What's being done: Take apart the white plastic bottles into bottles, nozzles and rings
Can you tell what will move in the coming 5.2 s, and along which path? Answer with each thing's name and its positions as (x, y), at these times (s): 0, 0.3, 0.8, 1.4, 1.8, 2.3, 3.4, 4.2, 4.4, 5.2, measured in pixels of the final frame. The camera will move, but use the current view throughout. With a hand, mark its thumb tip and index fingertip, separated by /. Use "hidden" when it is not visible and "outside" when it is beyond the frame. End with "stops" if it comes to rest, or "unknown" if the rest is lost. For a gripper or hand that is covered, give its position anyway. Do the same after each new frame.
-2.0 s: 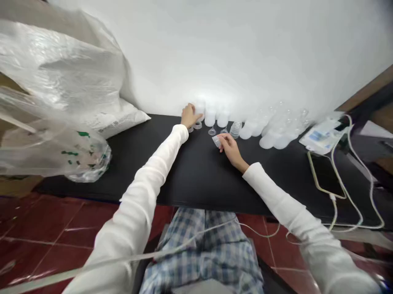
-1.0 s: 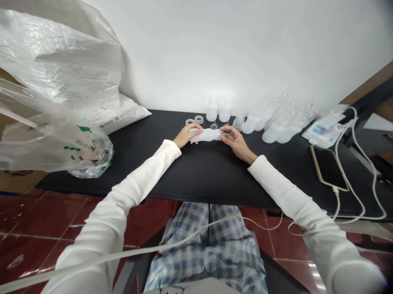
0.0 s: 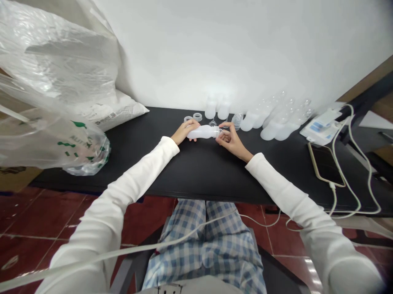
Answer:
left hand: (201, 124)/(198, 128) (204, 129)/(201, 131) (204, 126)/(200, 129) (204, 127)/(200, 129) (203, 125)/(199, 130) (204, 126)/(202, 131) (201, 123)/(200, 128) (209, 141)/(210, 127) (208, 141)/(209, 127) (207, 139)/(206, 126)
right hand: (215, 140)/(219, 128) (217, 133)/(221, 142) (214, 141)/(216, 126) (214, 142)/(221, 123) (215, 142)/(214, 135) (222, 130)/(219, 131) (213, 141)/(214, 131) (222, 129)/(224, 138) (220, 131)/(220, 133) (237, 122)/(239, 116)

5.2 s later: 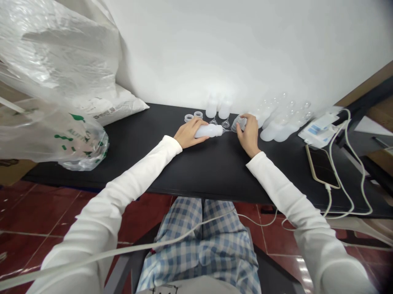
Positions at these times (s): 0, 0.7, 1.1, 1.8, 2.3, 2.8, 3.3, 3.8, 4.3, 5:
white plastic bottle: (205, 131) (199, 126) (200, 129) (197, 134) (205, 137) (207, 134) (207, 139) (203, 135) (208, 133) (239, 139)
screw ring with clear nozzle: (220, 131) (215, 124) (216, 129) (212, 134) (221, 138) (221, 133) (221, 140) (218, 136) (224, 133) (246, 126)
clear plastic cap: (239, 123) (233, 123) (227, 129) (220, 134) (228, 137) (228, 132) (225, 134) (223, 135) (230, 133) (249, 120)
left hand: (208, 138)/(207, 125) (202, 133)/(200, 119) (203, 136)/(202, 123) (202, 124)/(197, 130) (211, 139)/(207, 133) (207, 123)/(205, 129) (208, 136)/(208, 135) (203, 121)/(203, 130) (209, 134)/(207, 127) (210, 145)/(215, 135)
right hand: (238, 122)/(239, 116) (231, 125)/(233, 118) (221, 134)/(224, 126) (216, 141)/(219, 133) (227, 125)/(226, 136) (221, 134)/(220, 126) (222, 129)/(225, 139) (217, 137)/(217, 131) (228, 122)/(227, 128) (236, 133)/(250, 116)

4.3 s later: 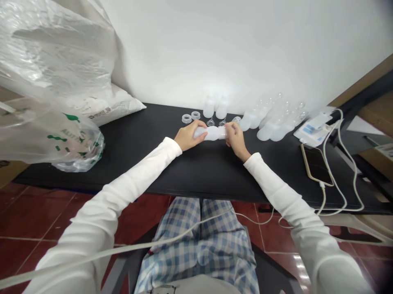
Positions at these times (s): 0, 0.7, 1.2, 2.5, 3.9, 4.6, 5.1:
white plastic bottle: (206, 133) (236, 138) (251, 131) (254, 119) stops
screw ring with clear nozzle: (221, 132) (242, 126) (260, 120) (264, 108) (260, 108) stops
clear plastic cap: (227, 132) (246, 119) (266, 113) (269, 101) (265, 99) stops
white plastic ring: (187, 118) (187, 118) (187, 118) (187, 118) hidden (199, 121) (207, 125)
left hand: (206, 134)/(204, 127) (207, 145)/(212, 135) (208, 144)/(210, 137) (207, 144)/(209, 138) (200, 115)/(197, 107) (197, 118)/(195, 120) (205, 118)/(201, 122)
right hand: (225, 122)/(224, 128) (233, 132)/(247, 116) (248, 128)/(273, 114) (247, 125)/(251, 121) (218, 133)/(212, 126) (213, 131)/(210, 123) (211, 131)/(207, 128)

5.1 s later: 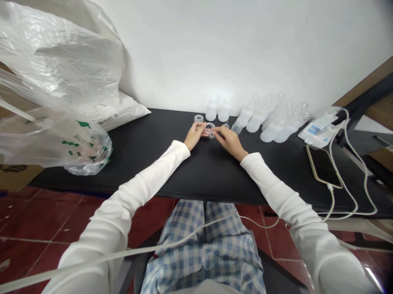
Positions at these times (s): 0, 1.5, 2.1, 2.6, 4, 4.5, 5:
white plastic ring: (209, 128) (214, 133) stops
left hand: (207, 122)/(204, 126) (212, 138)/(210, 132) (213, 135)/(209, 131) (214, 138)/(208, 132) (214, 132)/(209, 134) (212, 136)/(211, 134) (212, 131)/(208, 131)

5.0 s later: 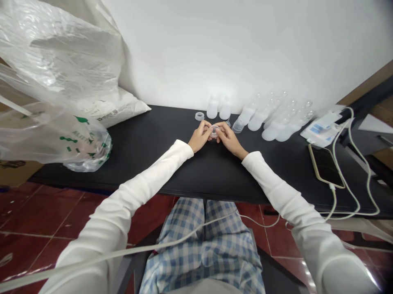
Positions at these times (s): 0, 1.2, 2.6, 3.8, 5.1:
left hand: (213, 129)/(210, 129) (215, 131)/(211, 131) (215, 131)/(212, 133) (212, 134)/(210, 130) (216, 136)/(212, 130)

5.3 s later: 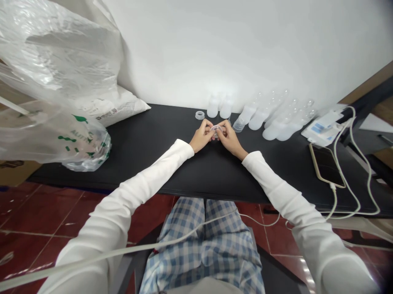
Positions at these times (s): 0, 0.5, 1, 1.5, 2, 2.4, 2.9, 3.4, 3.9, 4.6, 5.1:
white plastic ring: (216, 129) (215, 127) (212, 129) (215, 133) (217, 127) (224, 128) (227, 123) (225, 125) (223, 129) (221, 131) (221, 135)
white plastic ring: (200, 115) (200, 115) (200, 115) (200, 113) (188, 111) stops
clear nozzle: (216, 132) (215, 131) (216, 129) (218, 131) (221, 126) (227, 128) (230, 124) (230, 124) (228, 129) (226, 132) (225, 135)
white plastic bottle: (212, 107) (212, 107) (212, 107) (212, 107) (212, 107) (214, 105) (211, 120) (212, 127) (209, 129) (207, 132) (207, 135)
left hand: (217, 130)/(212, 129) (215, 126)/(213, 125) (214, 131)/(212, 124) (201, 127)/(208, 116) (201, 122)/(197, 109) (218, 110)/(207, 96) (209, 126)/(209, 114) (212, 134)/(214, 119) (212, 134)/(213, 123) (208, 126)/(209, 129) (211, 128)/(211, 131)
right hand: (214, 128)/(217, 130) (217, 127)/(219, 123) (214, 130)/(215, 126) (216, 126)/(222, 133) (219, 123)/(222, 124) (228, 117)/(227, 124) (231, 117)/(231, 120) (224, 123)/(226, 121) (222, 134)/(226, 126) (220, 136)/(219, 127) (222, 131)/(222, 136)

